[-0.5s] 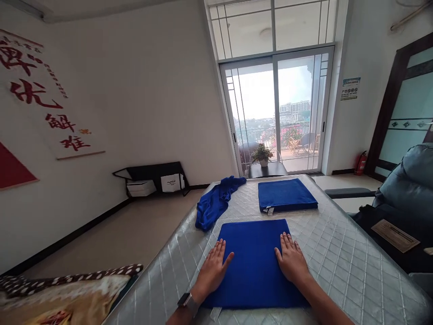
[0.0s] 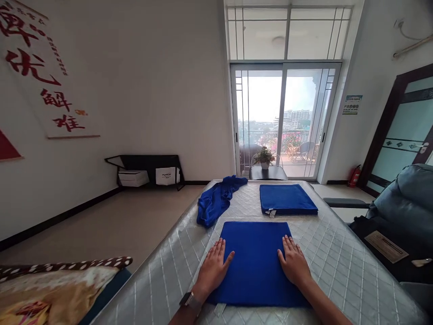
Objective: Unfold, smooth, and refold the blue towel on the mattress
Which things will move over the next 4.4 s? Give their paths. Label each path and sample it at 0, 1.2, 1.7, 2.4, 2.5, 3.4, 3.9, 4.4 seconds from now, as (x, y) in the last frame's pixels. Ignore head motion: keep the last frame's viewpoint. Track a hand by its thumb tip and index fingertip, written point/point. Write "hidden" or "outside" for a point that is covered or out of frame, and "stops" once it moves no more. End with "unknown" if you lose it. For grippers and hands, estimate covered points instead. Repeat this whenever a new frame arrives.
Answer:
left hand: (232, 255)/(225, 241) (289, 295)/(289, 267) (238, 292)/(235, 266) (229, 296)/(223, 269) (230, 297)/(224, 269) (292, 258)/(287, 240) (252, 245)/(244, 233) (237, 240)/(229, 230)
right hand: (279, 251)/(283, 238) (285, 276)/(285, 259) (284, 275)/(287, 257) (278, 257)/(282, 242) (277, 249)/(282, 236) (283, 251)/(280, 237) unknown

